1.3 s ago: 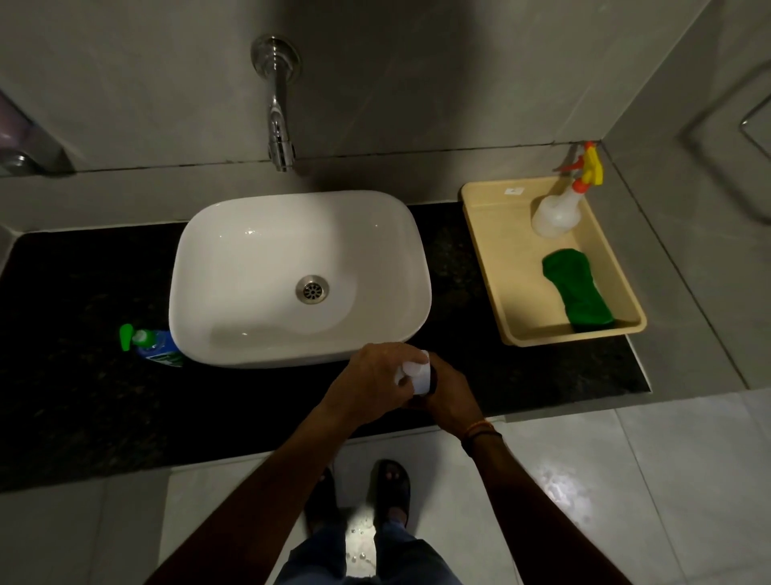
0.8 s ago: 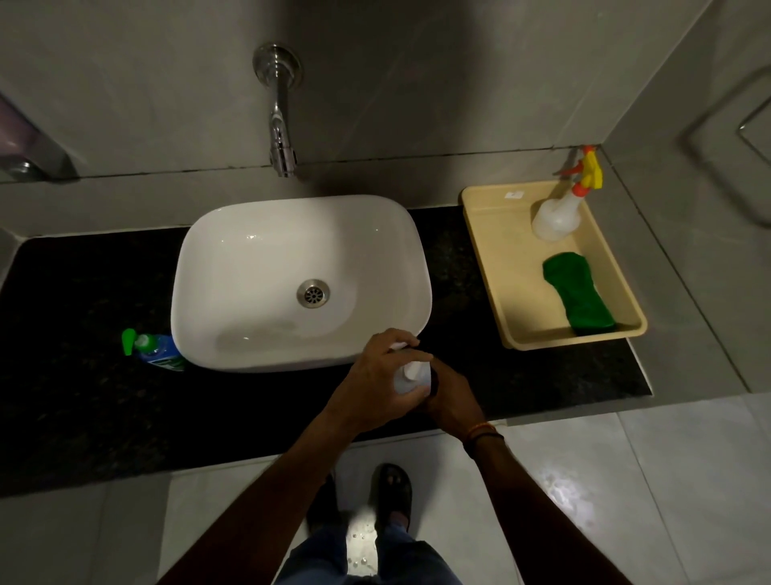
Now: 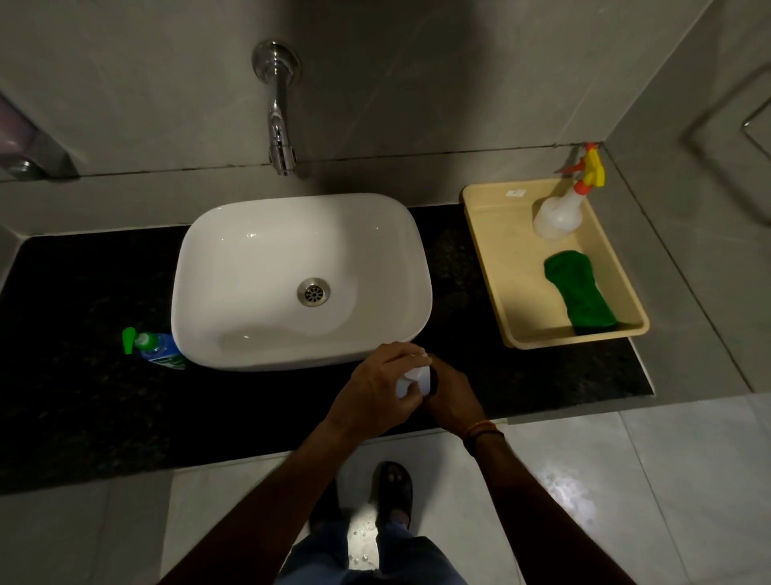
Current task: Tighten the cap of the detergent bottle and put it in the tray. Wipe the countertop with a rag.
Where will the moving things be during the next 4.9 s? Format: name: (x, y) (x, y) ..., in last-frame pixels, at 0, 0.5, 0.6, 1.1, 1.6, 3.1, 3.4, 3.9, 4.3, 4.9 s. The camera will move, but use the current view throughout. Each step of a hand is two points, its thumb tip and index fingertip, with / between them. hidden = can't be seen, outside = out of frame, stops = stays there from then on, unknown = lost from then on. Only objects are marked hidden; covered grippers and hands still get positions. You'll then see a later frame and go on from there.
translucent detergent bottle: (417, 381) (416, 381) (417, 379) (418, 380) (417, 378) (510, 204) (495, 190) stops
white bottle cap: (411, 370) (411, 371) (411, 371) (411, 370) (412, 369) (520, 176) (503, 166) stops
green cleaning rag: (579, 291) (579, 291) (579, 291) (579, 291) (579, 291) (579, 291) (579, 291) (579, 291) (580, 285) (529, 301)
left hand: (419, 383)/(428, 356) (414, 383)/(426, 359) (419, 384)/(429, 356) (416, 384)/(426, 358) (422, 380)/(420, 349) (498, 263)/(479, 236) (499, 262)/(482, 232) (499, 264)/(482, 235) (500, 268)/(481, 238) (482, 373)/(463, 338)
right hand: (404, 395)/(409, 364) (425, 395)/(429, 375) (412, 399)/(413, 372) (406, 403)/(410, 366) (396, 404)/(407, 360) (491, 217)/(518, 202) (476, 206)/(503, 194) (484, 206)/(512, 196) (557, 293)/(561, 265) (531, 316)/(530, 280)

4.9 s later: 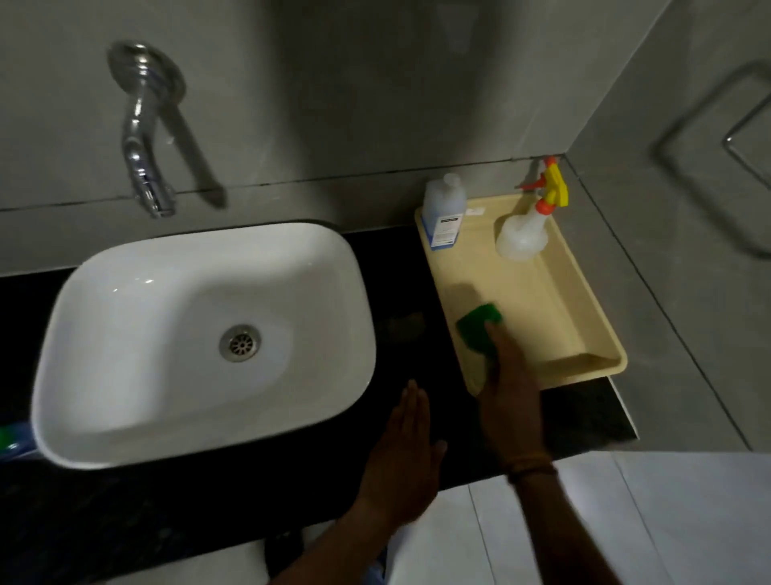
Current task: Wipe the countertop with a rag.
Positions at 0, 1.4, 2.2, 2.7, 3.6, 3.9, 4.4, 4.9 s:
green cleaning rag: (492, 350) (201, 498) (213, 495) (252, 496) (387, 474) (463, 426) (559, 311) (547, 317)
left hand: (440, 439)/(418, 393) (49, 579)/(40, 550) outside/(118, 563) (180, 572)/(151, 532) (329, 524)/(306, 482) (410, 474)/(387, 428) (484, 355)/(458, 316) (484, 356)/(459, 313)
right hand: (495, 368)/(491, 325) (162, 516)/(158, 474) (184, 515)/(172, 476) (215, 519)/(198, 478) (387, 509)/(348, 478) (478, 451)/(452, 403) (552, 316)/(544, 289) (522, 322)/(531, 290)

